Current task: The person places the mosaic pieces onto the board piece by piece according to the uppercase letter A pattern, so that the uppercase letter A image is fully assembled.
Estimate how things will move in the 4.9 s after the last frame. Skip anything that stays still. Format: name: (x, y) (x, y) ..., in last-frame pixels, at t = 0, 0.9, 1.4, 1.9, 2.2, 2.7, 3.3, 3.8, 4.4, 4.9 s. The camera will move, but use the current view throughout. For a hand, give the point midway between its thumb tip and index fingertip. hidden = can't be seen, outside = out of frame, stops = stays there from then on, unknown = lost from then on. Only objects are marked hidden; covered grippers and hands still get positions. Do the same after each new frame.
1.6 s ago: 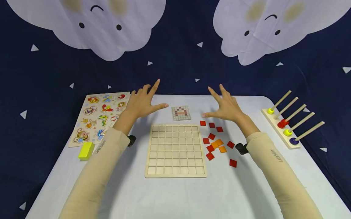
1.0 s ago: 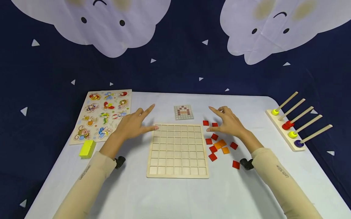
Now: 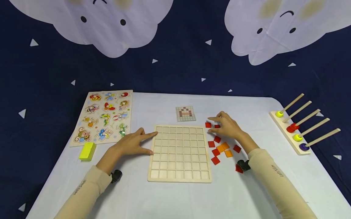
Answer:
red square mosaic tile: (208, 125) (208, 126) (205, 125) (195, 127) (188, 128) (180, 129) stops
right hand: (209, 125) (209, 128) (206, 127) (195, 128) (188, 129) (180, 131) (179, 131) (198, 125) (218, 128) (216, 129)

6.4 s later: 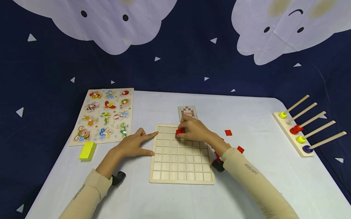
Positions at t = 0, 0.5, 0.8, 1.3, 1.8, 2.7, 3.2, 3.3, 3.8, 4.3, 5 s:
red square mosaic tile: (228, 133) (228, 133) (228, 133) (228, 133) (228, 132) (229, 132) (226, 130) (223, 130) (205, 130) (189, 133) (171, 141)
right hand: (178, 134) (174, 137) (174, 138) (179, 134) (214, 131) (231, 134) (228, 133) (225, 132) (207, 133) (191, 135) (173, 143)

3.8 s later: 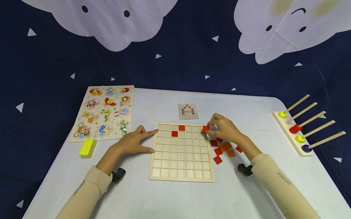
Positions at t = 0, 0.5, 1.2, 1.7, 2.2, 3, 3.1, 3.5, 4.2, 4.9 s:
red square mosaic tile: (206, 128) (189, 132) (171, 139) (167, 140) stops
red square mosaic tile: (214, 143) (214, 143) (214, 143) (214, 143) (214, 143) (214, 143) (214, 143) (214, 143) (213, 142) (197, 138)
right hand: (207, 131) (191, 134) (173, 141) (168, 141) (168, 142) (202, 139) (206, 140) (214, 144) (214, 145) (198, 141)

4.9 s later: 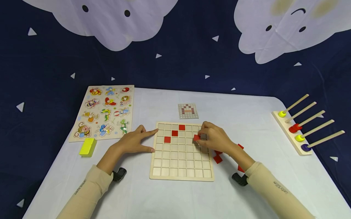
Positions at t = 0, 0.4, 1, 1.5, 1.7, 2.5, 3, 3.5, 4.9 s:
red square mosaic tile: (197, 137) (185, 140) (175, 144) (167, 146) stops
red square mosaic tile: (218, 153) (218, 153) (218, 153) (218, 153) (218, 153) hidden hidden (218, 151) (195, 148)
right hand: (198, 140) (187, 142) (176, 146) (168, 147) (168, 148) (182, 146) (208, 149) (219, 153) (195, 150)

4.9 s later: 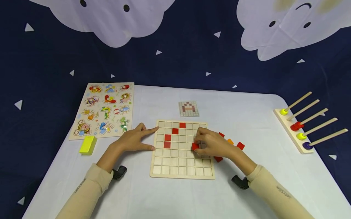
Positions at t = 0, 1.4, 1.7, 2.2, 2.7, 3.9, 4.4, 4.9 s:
red square mosaic tile: (195, 147) (169, 152) stops
red square mosaic tile: (222, 134) (222, 134) (222, 134) (222, 134) hidden (220, 135) (213, 132) (198, 132)
right hand: (196, 149) (169, 155) (168, 154) (170, 151) (201, 136) (221, 136) (214, 134) (199, 134)

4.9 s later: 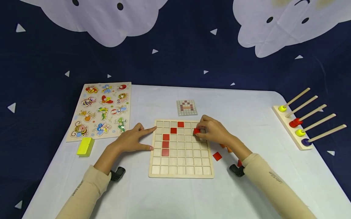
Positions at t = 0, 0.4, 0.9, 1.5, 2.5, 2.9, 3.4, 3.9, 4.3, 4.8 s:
red square mosaic tile: (196, 131) (190, 131) stops
red square mosaic tile: (239, 143) (239, 143) (239, 143) (239, 143) (239, 143) (239, 143) (240, 143) (239, 143) (227, 139) (210, 137)
right hand: (197, 133) (191, 133) (188, 133) (188, 133) (219, 134) (235, 141) (242, 146) (242, 146) (229, 142) (212, 139)

